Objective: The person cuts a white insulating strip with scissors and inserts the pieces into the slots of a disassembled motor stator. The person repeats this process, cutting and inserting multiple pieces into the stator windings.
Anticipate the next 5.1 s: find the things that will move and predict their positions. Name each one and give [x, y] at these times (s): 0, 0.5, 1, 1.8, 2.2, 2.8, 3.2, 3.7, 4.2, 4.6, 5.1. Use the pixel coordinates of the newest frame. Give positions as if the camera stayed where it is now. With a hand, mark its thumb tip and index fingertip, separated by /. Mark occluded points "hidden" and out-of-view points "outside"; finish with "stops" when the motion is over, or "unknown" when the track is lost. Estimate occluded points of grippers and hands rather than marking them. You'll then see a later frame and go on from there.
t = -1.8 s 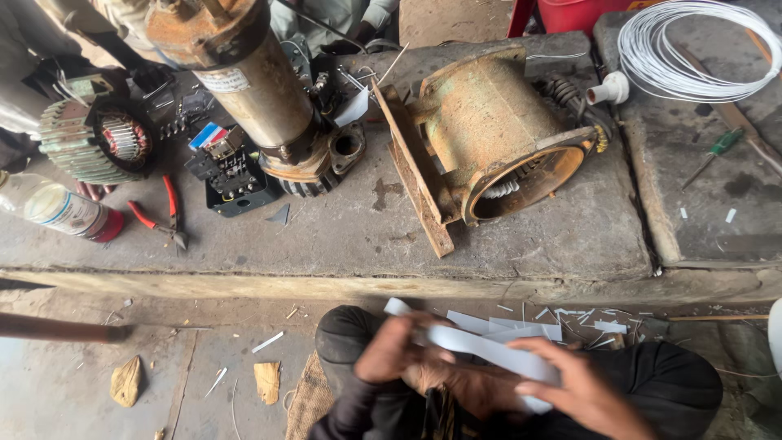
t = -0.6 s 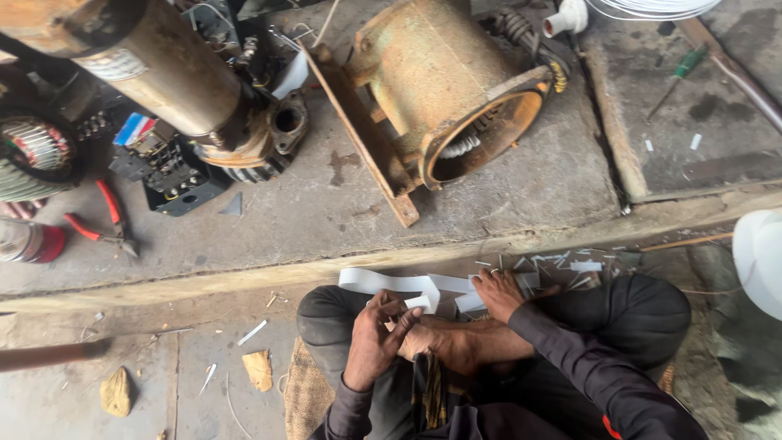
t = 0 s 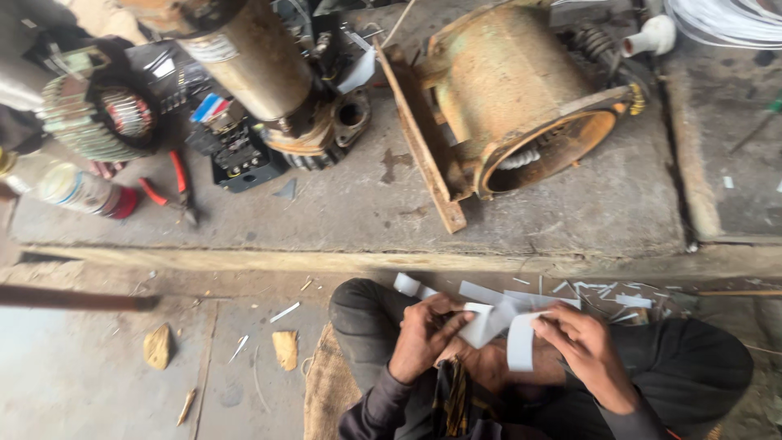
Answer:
short white insulating strip: [520, 340] [532, 346] [512, 349] [513, 342] [512, 355] [512, 358] stops
long white insulating strip: [480, 320] [481, 317] [501, 326] [509, 307] [515, 311] [516, 314] stops
left hand: [469, 319]/[465, 311] [475, 313]/[471, 297] [497, 318]/[502, 306] [509, 322]/[502, 297] [507, 321]/[507, 301] stops
right hand: [534, 325]/[528, 322] [544, 335]/[547, 304] [521, 340]/[534, 303] [530, 322]/[533, 307] stops

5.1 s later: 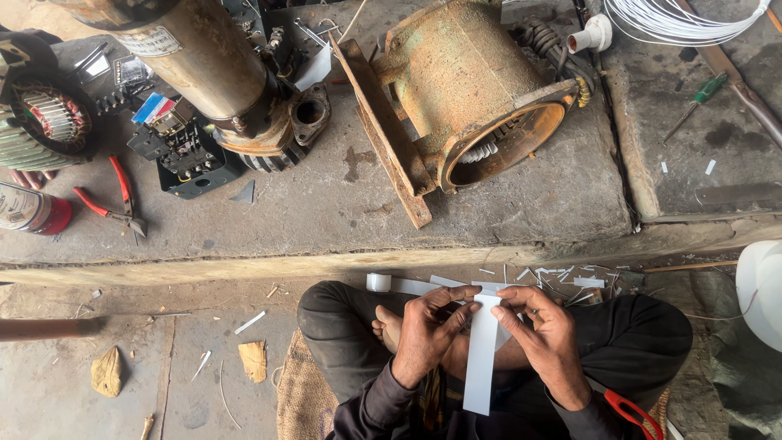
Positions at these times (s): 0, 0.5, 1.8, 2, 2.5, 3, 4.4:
short white insulating strip: [481, 352] [483, 350] [473, 319] [466, 309] [460, 303] [458, 304] [439, 311]
long white insulating strip: [486, 306] [486, 305] [491, 310] [486, 307] [484, 305] [481, 305] [475, 285]
left hand: [475, 312]/[476, 291] [475, 312]/[472, 282] [463, 284]/[485, 291] [452, 275]/[472, 279] [439, 264]/[461, 265] [434, 265]/[456, 265] [448, 303]/[447, 298]
right hand: [497, 314]/[500, 298] [498, 314]/[501, 296] [475, 334]/[463, 344] [474, 338]/[464, 347] [475, 336]/[470, 342] [477, 334]/[472, 346] [550, 327]/[560, 307]

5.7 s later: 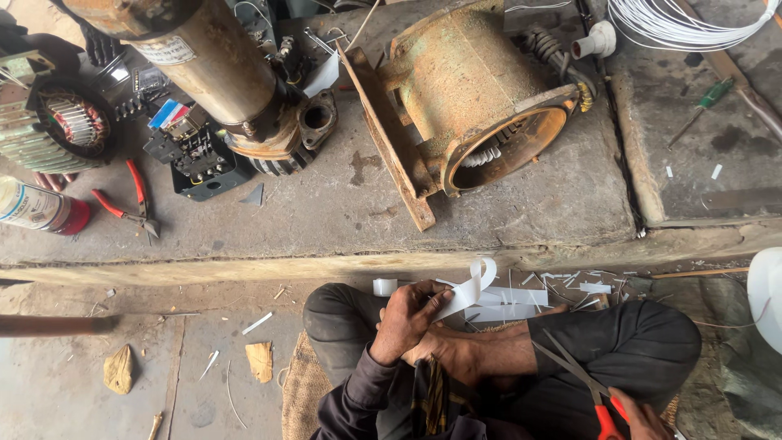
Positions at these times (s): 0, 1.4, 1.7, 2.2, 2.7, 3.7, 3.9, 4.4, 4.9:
red-handled scissors: [596, 390] [485, 359] [485, 358] [486, 359] [484, 354] [517, 353] [586, 358] [605, 380] [605, 387]
short white insulating strip: [450, 302] [461, 314] [461, 314] [461, 316] [465, 321] [462, 326] [461, 322] [448, 328] [495, 333]
left hand: [449, 294]/[452, 292] [466, 308]/[463, 298] [464, 308]/[463, 297] [466, 309]/[465, 300] [470, 315]/[469, 305] [470, 317]/[475, 313] [467, 313]/[472, 310] [460, 307]/[460, 298] [460, 341]/[460, 333]
right hand: [588, 405]/[599, 359] [503, 404]/[485, 351] [502, 394]/[486, 348] [504, 394]/[492, 350] [500, 397]/[488, 350] [523, 391]/[529, 347] [594, 391]/[602, 353] [597, 410]/[599, 366] [526, 320]/[521, 315]

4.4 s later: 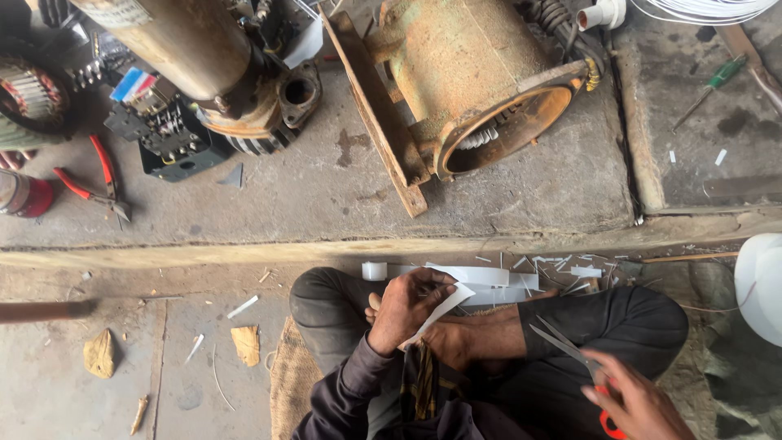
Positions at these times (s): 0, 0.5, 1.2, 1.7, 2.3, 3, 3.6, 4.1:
red-handled scissors: [595, 372] [610, 394] stops
short white insulating strip: [437, 313] [484, 316] [467, 301] [467, 307] [448, 344] [444, 310] [447, 309] [433, 303]
long white insulating strip: [470, 275] [470, 275] [452, 275] [437, 309] [455, 291] [441, 307] [445, 306] [427, 294]
left hand: [450, 292]/[450, 283] [449, 325]/[450, 316] [426, 308]/[429, 298] [433, 303]/[446, 292] [442, 293]/[448, 273] [429, 300]/[434, 294] [434, 304]/[435, 291] [418, 281]/[419, 269]
right hand: [581, 388]/[584, 347] [516, 303]/[511, 298] [456, 284]/[466, 274] [484, 317]/[479, 309] [473, 336]/[471, 333] [447, 293]/[451, 281] [461, 303]/[461, 290] [434, 293]/[437, 282]

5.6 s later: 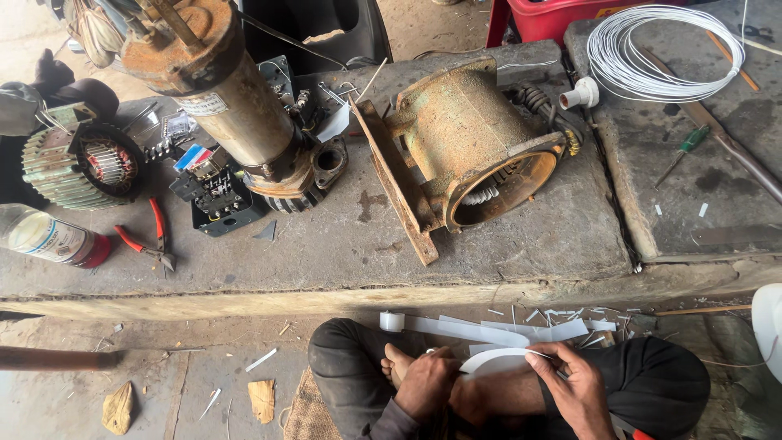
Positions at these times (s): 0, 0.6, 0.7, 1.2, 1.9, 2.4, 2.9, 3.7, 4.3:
short white insulating strip: [499, 356] [496, 356] [499, 356] [525, 364] [511, 350] [484, 354] [508, 386] [511, 392] [500, 394]
long white insulating strip: [479, 331] [479, 331] [479, 331] [481, 339] [460, 325] [460, 325] [491, 337] [498, 342] [493, 349]
left hand: [456, 376]/[458, 372] [484, 351]/[480, 352] [494, 363]/[485, 361] [466, 332]/[465, 321] [428, 323]/[428, 314] [431, 325]/[428, 312] [477, 340]/[479, 328] [490, 347]/[491, 336] [496, 358]/[504, 330]
right hand: [530, 358]/[530, 351] [524, 356]/[523, 347] [526, 356]/[525, 347] [533, 362]/[531, 355] [509, 353]/[508, 321] [496, 360]/[491, 358] [501, 349]/[514, 311] [509, 354]/[507, 335] [502, 357]/[500, 349]

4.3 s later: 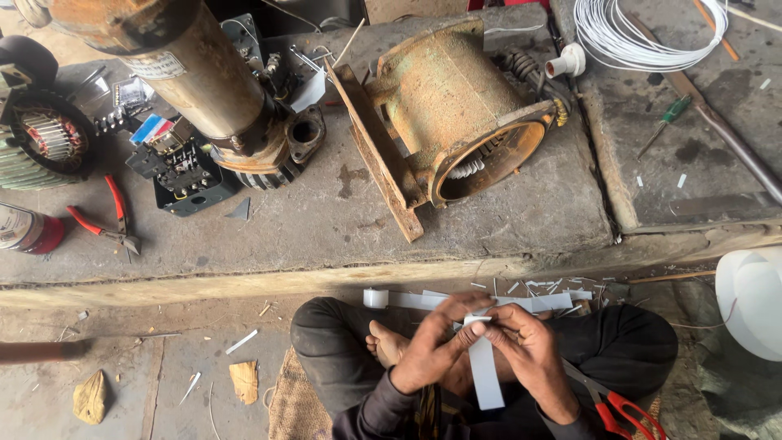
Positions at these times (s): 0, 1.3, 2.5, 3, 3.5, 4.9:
short white insulating strip: [484, 364] [475, 327] [474, 339] stops
long white insulating strip: [477, 321] [469, 305] stops
left hand: [481, 331]/[488, 304] [470, 307]/[478, 297] [466, 299]/[490, 297] stops
right hand: [485, 329]/[482, 321] [476, 339]/[473, 337] [478, 349]/[467, 353] [477, 358]/[469, 355] [478, 357]/[470, 353] [485, 349]/[476, 328]

